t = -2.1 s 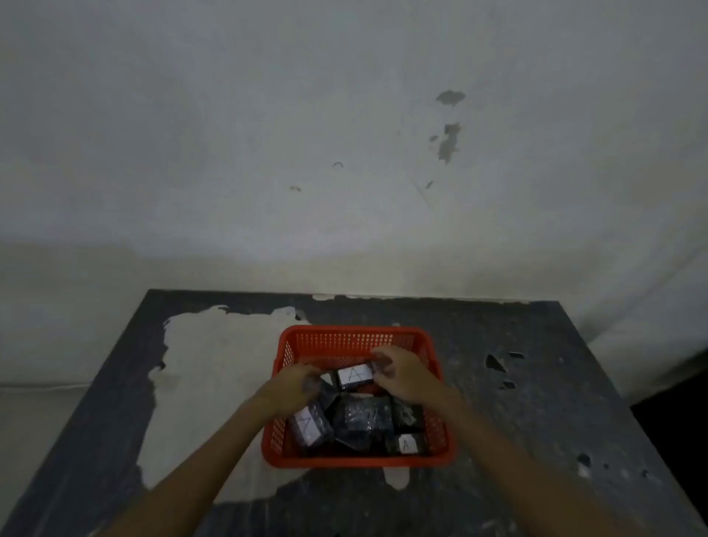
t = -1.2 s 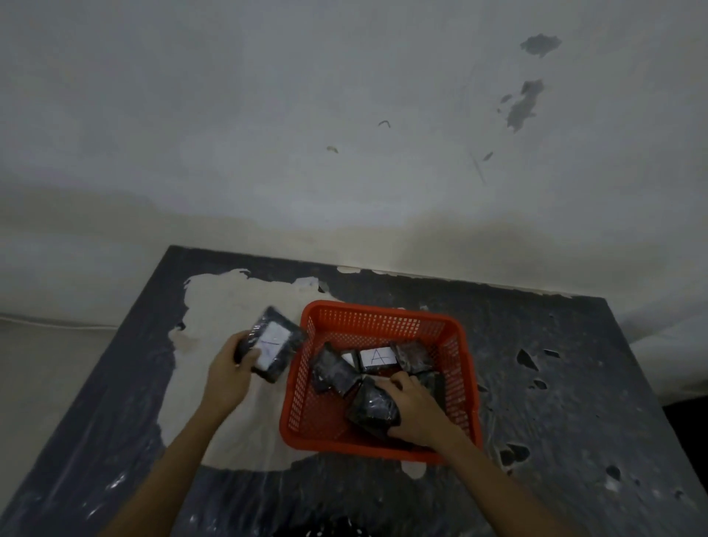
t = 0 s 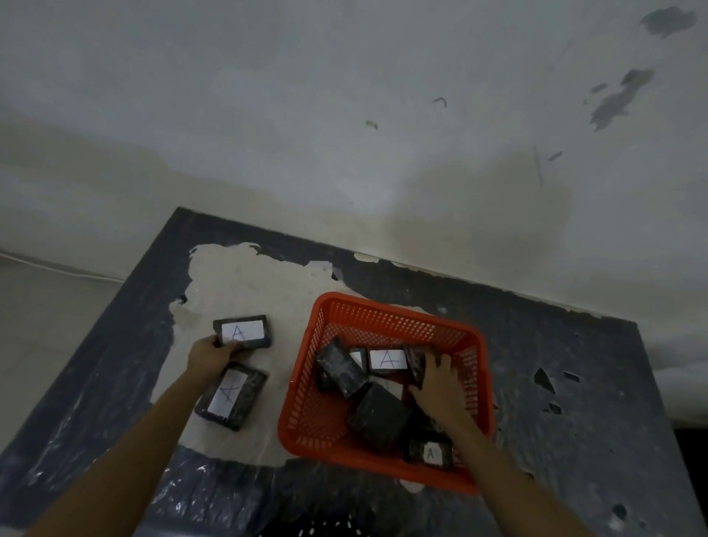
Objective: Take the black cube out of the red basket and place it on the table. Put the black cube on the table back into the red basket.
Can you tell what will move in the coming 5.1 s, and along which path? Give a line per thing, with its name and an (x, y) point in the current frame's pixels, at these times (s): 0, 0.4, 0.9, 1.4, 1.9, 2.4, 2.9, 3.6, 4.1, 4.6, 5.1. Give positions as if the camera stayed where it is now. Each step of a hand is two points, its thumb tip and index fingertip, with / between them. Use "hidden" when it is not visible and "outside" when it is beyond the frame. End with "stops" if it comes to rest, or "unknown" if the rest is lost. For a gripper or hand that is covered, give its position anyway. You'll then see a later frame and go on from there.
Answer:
squarish black packet with A label: (420, 363) (362, 333) (257, 286) stops
oblong black packet with A label: (341, 367) (341, 367) (337, 367) (320, 345) (175, 375) (170, 384) stops
black cube with bold A label: (379, 416) (379, 416) (379, 416) (379, 416) (375, 411) (360, 392) (213, 326) (175, 323) stops
black packet with A label: (352, 361) (352, 361) (352, 361) (352, 361) (352, 361) (352, 361) (335, 368) (342, 365) (342, 363) (351, 356) (345, 333)
thick black packet with A label: (436, 404) (436, 404) (436, 404) (436, 404) (436, 404) (436, 404) (436, 404) (421, 393) (445, 392) (419, 405) (420, 401)
left hand: (234, 343)/(229, 346) (321, 335)/(322, 315) (252, 296)/(245, 294) (313, 326)/(314, 346) (174, 381)/(175, 396) (240, 372)/(237, 376) (204, 334)/(202, 335) (200, 333)/(174, 320) (339, 393)/(355, 367) (347, 368)/(353, 357) (361, 358)/(370, 339)
right hand: (408, 387)/(425, 351) (365, 343)/(364, 326) (341, 386)/(352, 352) (332, 350)/(336, 348) (371, 426)/(380, 379) (357, 414)/(356, 380) (312, 392)/(306, 350) (408, 405)/(427, 377) (435, 400)/(447, 381) (415, 380)/(415, 351) (403, 360)/(406, 333)

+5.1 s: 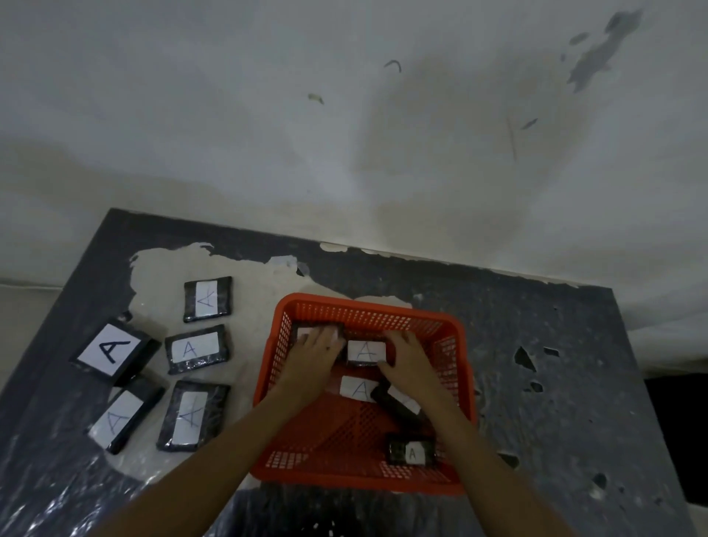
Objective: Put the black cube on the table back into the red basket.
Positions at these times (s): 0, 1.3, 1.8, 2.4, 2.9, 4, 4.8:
black cube with bold A label: (115, 352) (115, 352) (115, 352) (115, 352) (115, 352) (115, 352) (192, 319)
thick black packet with A label: (399, 402) (398, 365) (408, 359) stops
small black packet with A label: (410, 452) (410, 452) (410, 452) (404, 449) (408, 398) (415, 391) (415, 391)
left hand: (335, 361)/(343, 339) (392, 341)/(403, 336) (338, 348)/(325, 316) (334, 358)/(328, 320) (320, 358)/(326, 327) (240, 364)/(245, 343) (213, 352)/(164, 297)
right hand: (379, 359)/(381, 330) (403, 375)/(397, 331) (417, 368)/(411, 336) (401, 447)/(393, 411) (409, 408)/(404, 385) (375, 436)/(371, 411) (381, 434)/(379, 416)

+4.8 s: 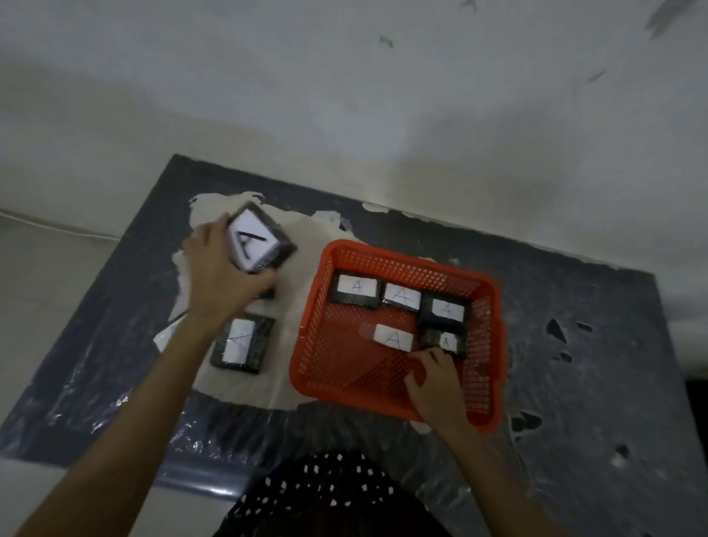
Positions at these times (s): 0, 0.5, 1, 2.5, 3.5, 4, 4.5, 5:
large flat black packet with A label: (242, 342) (242, 342) (242, 342) (279, 289) (350, 327) stops
black packet with A label: (243, 283) (243, 283) (243, 283) (243, 283) (243, 283) (251, 282) (255, 287) (353, 362)
black cube with bold A label: (257, 238) (407, 335) (401, 332) (398, 324) stops
left hand: (273, 270)/(232, 219) (396, 358)/(407, 303) (397, 358)/(400, 300) (308, 313)/(266, 262) (336, 344)/(359, 305) (247, 302)/(249, 268) (259, 316)/(239, 273) (340, 374)/(354, 332)
right hand: (412, 375)/(411, 358) (425, 369)/(428, 353) (445, 354)/(445, 332) (384, 372)/(387, 348) (400, 346)/(400, 311) (388, 360)/(389, 333) (395, 362)/(396, 339) (368, 356)/(371, 351)

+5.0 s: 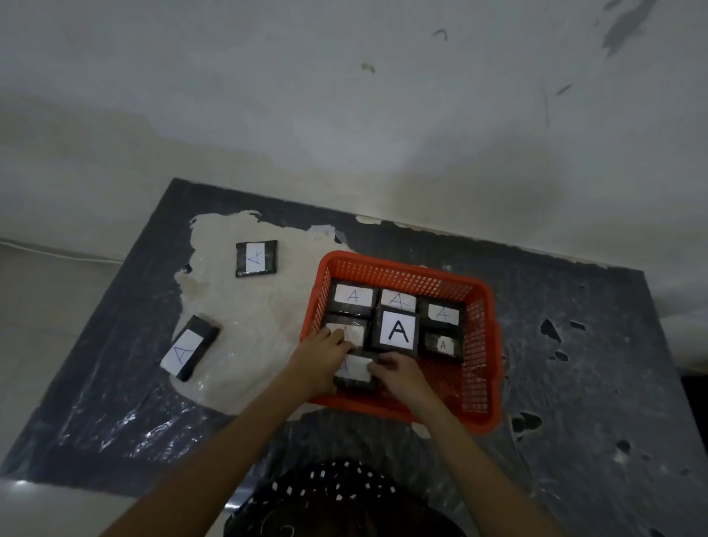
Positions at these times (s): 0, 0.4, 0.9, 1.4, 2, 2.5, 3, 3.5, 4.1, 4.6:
black packet with A label: (354, 370) (353, 378) (358, 378) (391, 381) stops
oblong black packet with A label: (189, 348) (189, 348) (189, 348) (189, 348) (189, 348) (189, 342) (334, 349) (339, 376) stops
left hand: (342, 382)/(353, 340) (336, 377)/(344, 350) (345, 380)/(349, 346) (362, 383)/(371, 369) (361, 366)/(372, 352) (197, 367)/(177, 341) (342, 371)/(338, 331) (343, 385)/(354, 350) (341, 385)/(354, 346) (359, 358)/(356, 343)
right hand: (368, 363)/(370, 358) (363, 371)/(367, 377) (372, 372)/(374, 374) (411, 373)/(415, 371) (411, 370)/(429, 354) (387, 368)/(393, 346) (395, 369)/(400, 348) (402, 369)/(407, 352) (406, 374)/(417, 357) (408, 367)/(421, 346)

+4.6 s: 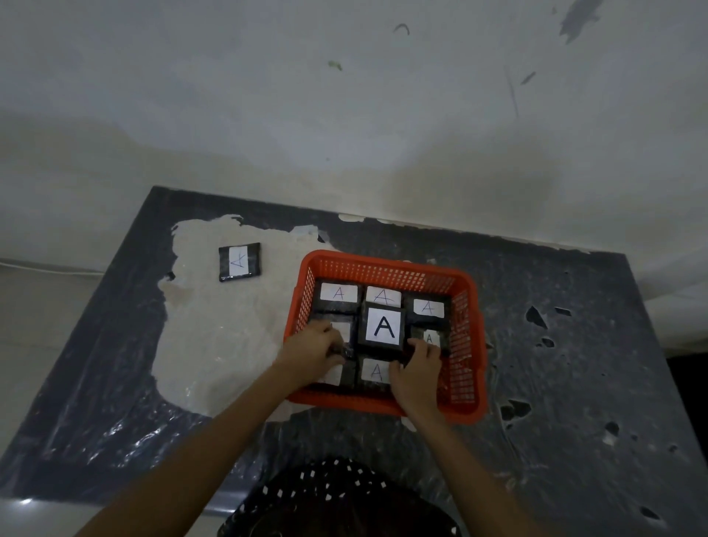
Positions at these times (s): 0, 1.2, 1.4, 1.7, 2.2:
squarish black packet with A label: (239, 261) (325, 269) (414, 353) (431, 376) (435, 378)
left hand: (345, 355)/(341, 340) (340, 297)/(320, 242) (410, 381)/(418, 323) (421, 396)/(439, 354) (418, 401)/(424, 369)
right hand: (394, 362)/(407, 340) (421, 349)/(425, 330) (463, 344)/(461, 335) (486, 359)/(485, 349) (458, 361)/(458, 352)

